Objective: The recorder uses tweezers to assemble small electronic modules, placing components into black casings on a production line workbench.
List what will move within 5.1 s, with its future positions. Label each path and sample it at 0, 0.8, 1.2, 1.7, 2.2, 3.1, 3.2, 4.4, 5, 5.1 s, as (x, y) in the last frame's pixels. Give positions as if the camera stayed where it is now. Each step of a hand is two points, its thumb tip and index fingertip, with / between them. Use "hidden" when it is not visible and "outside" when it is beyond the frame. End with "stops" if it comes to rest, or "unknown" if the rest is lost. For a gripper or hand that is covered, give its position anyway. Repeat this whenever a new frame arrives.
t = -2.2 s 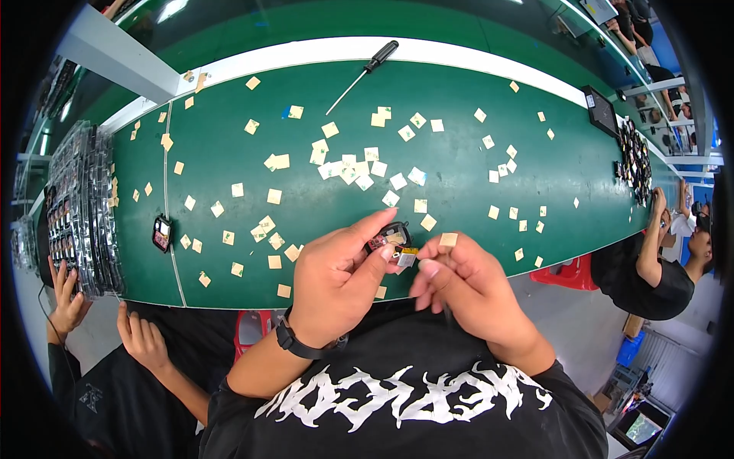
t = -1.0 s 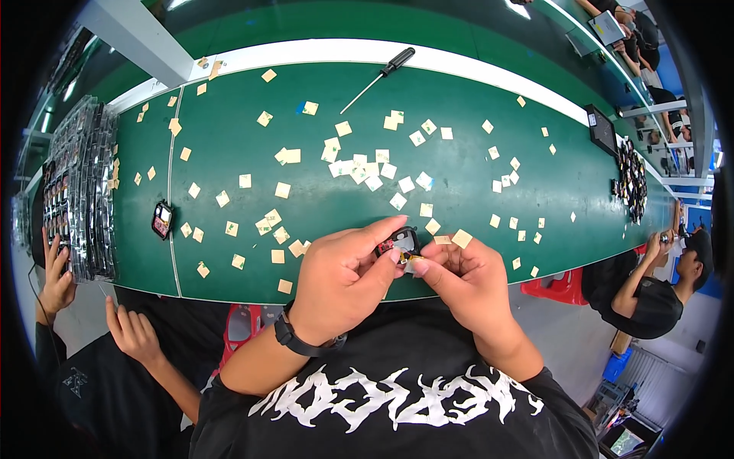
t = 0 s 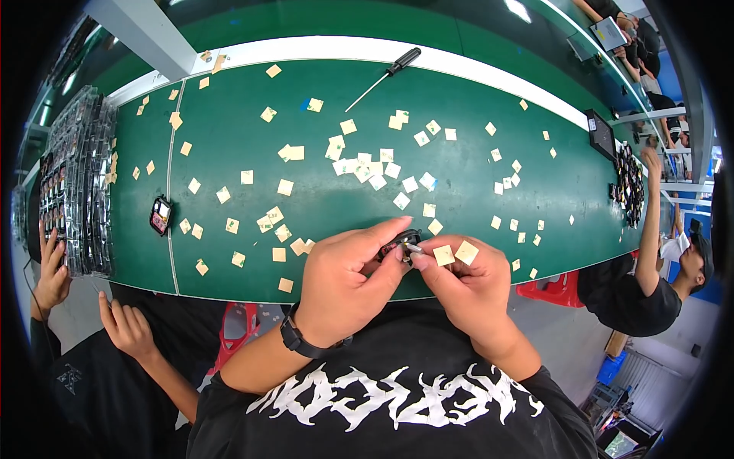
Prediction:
metal tweezers: hidden (446, 235) hidden hidden hidden hidden hidden (384, 299) (379, 308) (380, 311)
black electronic module with red board: (400, 246) (401, 249) (392, 240) (374, 253) (335, 271) (355, 276) (355, 275) (363, 282) (360, 286) (361, 290)
tan square adhesive backing: (467, 252) (459, 212) (509, 211) hidden hidden hidden hidden hidden hidden hidden
tan square adhesive backing: (444, 255) (435, 210) (493, 206) hidden hidden hidden hidden hidden hidden hidden
left hand: (391, 255)/(404, 220) (388, 265)/(406, 232) (389, 248)/(400, 213) (369, 262)/(379, 225) (346, 270)/(350, 251) (336, 289)/(365, 252) (339, 288)/(366, 250) (332, 294)/(367, 254) (335, 301)/(371, 260) (333, 300)/(371, 262)
right hand: (420, 261)/(416, 251) (403, 252)/(434, 250) (491, 210)/(471, 229) (525, 223)/(500, 202) (471, 266)/(447, 243) (391, 305)/(371, 276) (393, 306)/(373, 279) (420, 298)/(407, 285) (412, 305)/(397, 296) (412, 304)/(397, 296)

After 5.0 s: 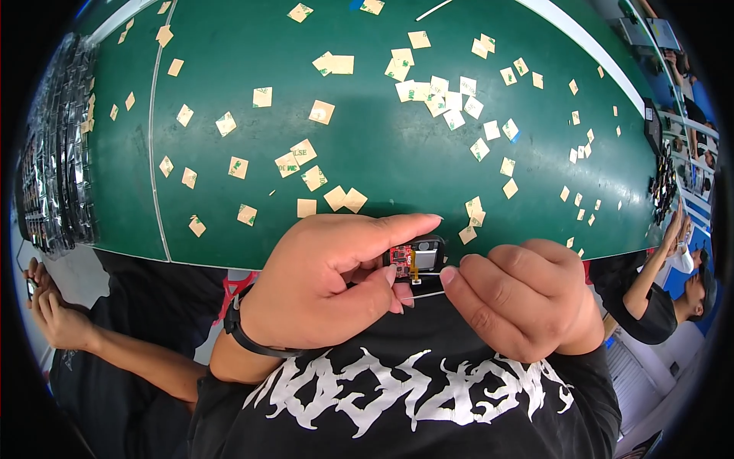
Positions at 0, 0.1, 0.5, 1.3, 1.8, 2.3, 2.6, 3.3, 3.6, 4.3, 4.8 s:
right hand: (474, 284)/(464, 275) (474, 284)/(463, 276) (473, 283)/(464, 273) (471, 292)/(458, 280) (475, 298)/(476, 281) (470, 310)/(464, 281) (470, 302)/(462, 279) (469, 304)/(463, 276) (469, 296)/(459, 276) (468, 297)/(461, 275) (479, 298)/(471, 282)

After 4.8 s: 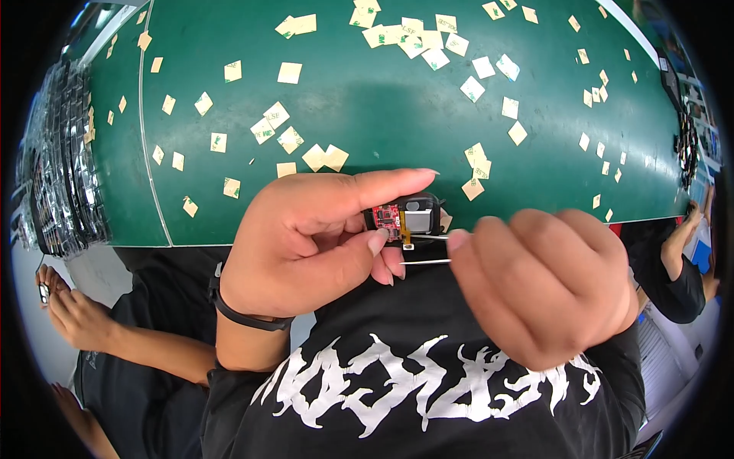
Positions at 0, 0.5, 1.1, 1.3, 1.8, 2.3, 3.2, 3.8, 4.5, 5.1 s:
metal tweezers: (438, 250) (432, 254) (428, 249) (492, 255) (607, 160) hidden hidden hidden (609, 232) (575, 175)
black electronic module with red board: (404, 219) (404, 217) (406, 215) (407, 216) (347, 213) (135, 165) (116, 153) stops
black electronic module with red board: hidden hidden hidden hidden hidden hidden (669, 144) (670, 144) (604, 189) (535, 157)
left hand: (371, 241)/(422, 180) (371, 233)/(416, 172) (370, 237)/(422, 176) (377, 238)/(417, 172) (324, 221)/(335, 171) (130, 170)/(124, 156) unknown
right hand: (491, 265)/(476, 244) (479, 274)/(467, 237) (484, 263)/(470, 236) (518, 256)/(522, 230) (607, 171)/(611, 162) (651, 149)/(649, 153) (666, 137)/(674, 151) (664, 131)/(667, 141) (579, 201)/(621, 153) (576, 183)/(586, 176)

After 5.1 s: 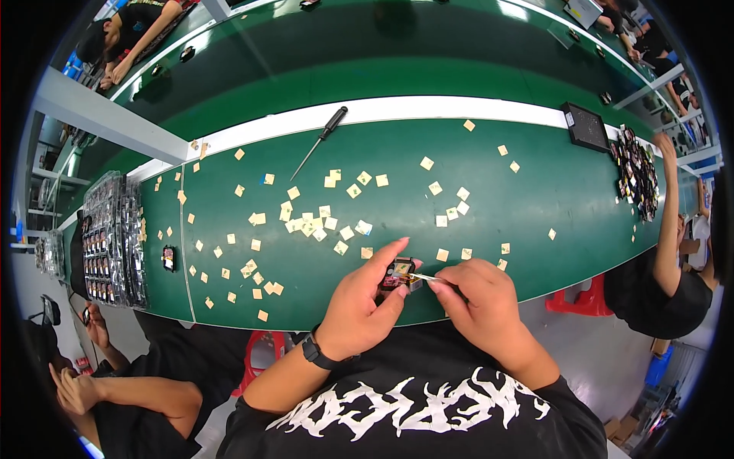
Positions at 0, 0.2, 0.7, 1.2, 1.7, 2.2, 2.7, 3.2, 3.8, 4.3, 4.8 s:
metal tweezers: (434, 280) (422, 273) (434, 270) (429, 291) (445, 270) (440, 259) (434, 248) hidden hidden hidden hidden
black electronic module with red board: (399, 275) (401, 275) (394, 276) (390, 273) (396, 274) (400, 274) (399, 279) (382, 273) (394, 273) (284, 257) (174, 263)
left hand: (401, 288)/(404, 241) (395, 286)/(404, 241) (390, 288)/(405, 245) (390, 282)/(401, 238) (393, 283)/(409, 247) (393, 294)/(406, 246) (391, 293)/(406, 247) (387, 273)/(400, 243) (389, 288)/(403, 238) (288, 260)/(282, 228) (168, 257)/(157, 252)
right hand: (437, 285)/(444, 278) (434, 282)/(439, 276) (428, 286)/(432, 276) (417, 296)/(417, 277) (416, 286)/(418, 284) (412, 290)/(410, 277) (403, 276)/(415, 266) (607, 202)/(612, 205) (620, 177)/(632, 178) (623, 183)/(628, 186) (574, 207)/(582, 201)

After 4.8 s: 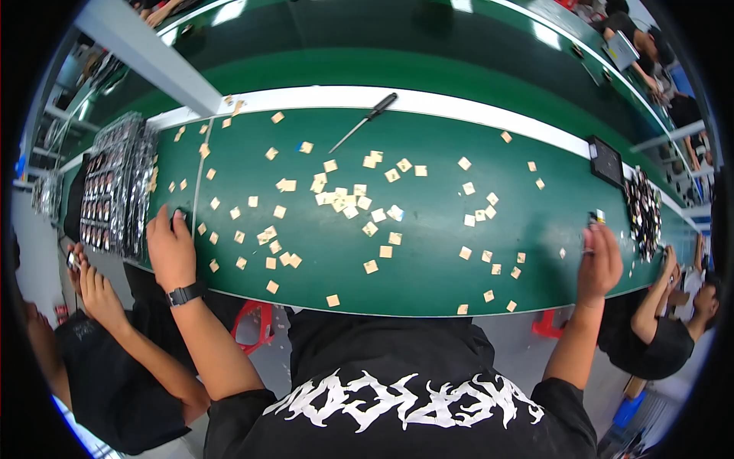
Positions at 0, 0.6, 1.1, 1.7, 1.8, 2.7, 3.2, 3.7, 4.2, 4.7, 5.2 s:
metal tweezers: hidden (433, 316) (477, 286) (427, 283) (426, 283) (456, 292) (466, 299) (463, 303) (457, 298) (457, 270) hidden
black electronic module with red board: (595, 220) (407, 260) (412, 276) (411, 285) (410, 285) (407, 286) (419, 284) (420, 286) (420, 280) (415, 287) (397, 272)
tan square adhesive backing: hidden (399, 259) (404, 270) (410, 282) (408, 282) (448, 295) (472, 301) (459, 305) (451, 295) (455, 251) hidden
left hand: (175, 213)/(163, 206) (405, 269)/(418, 238) (412, 279)/(419, 256) (411, 295)/(417, 276) (410, 296)/(417, 278) (409, 298)/(419, 265) (414, 299)/(423, 270) (411, 293)/(426, 279) (409, 297)/(424, 273) (401, 303)/(423, 274) (402, 281)/(408, 249)
right hand: (586, 232)/(594, 226) (433, 290)/(438, 275) (455, 286)/(468, 285) (438, 288)/(442, 282) (436, 289)/(440, 282) (430, 296)/(433, 285) (434, 296)/(437, 292) (431, 298)/(434, 292) (423, 292)/(422, 285) (411, 289)/(442, 289) (545, 250)/(541, 257)

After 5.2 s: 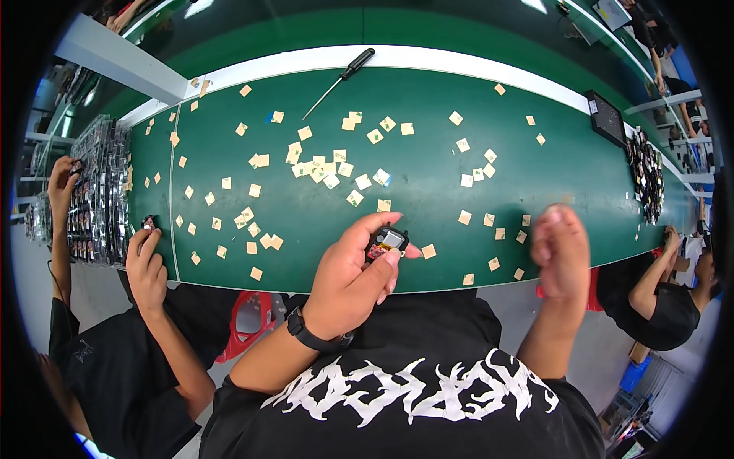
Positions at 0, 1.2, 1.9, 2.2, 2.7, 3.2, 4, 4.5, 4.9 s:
metal tweezers: hidden hidden hidden (541, 262) (442, 294) (459, 289) (381, 275) (374, 283) (374, 297)
black electronic module with red board: (388, 243) (402, 276) (373, 253) (371, 242) (351, 247) (355, 241) (364, 258) (363, 263) (363, 275)
black electronic module with red board: hidden hidden (624, 162) (547, 205) (434, 242) (428, 238) stops
left hand: (394, 254)/(398, 217) (396, 305)/(403, 231) (370, 268)/(384, 217) (368, 256)/(380, 211) (346, 252)/(361, 220) (350, 245)/(368, 218) (344, 251)/(378, 231) (346, 253)/(379, 240) (350, 262)/(383, 252)
right hand: (550, 211)/(547, 219) (629, 157)/(632, 153) (622, 174)/(625, 166) (545, 229)/(550, 220) (449, 274)/(451, 261) (433, 298)/(471, 280) (414, 278)/(400, 261) (406, 279)/(392, 272) (405, 289)/(390, 286)

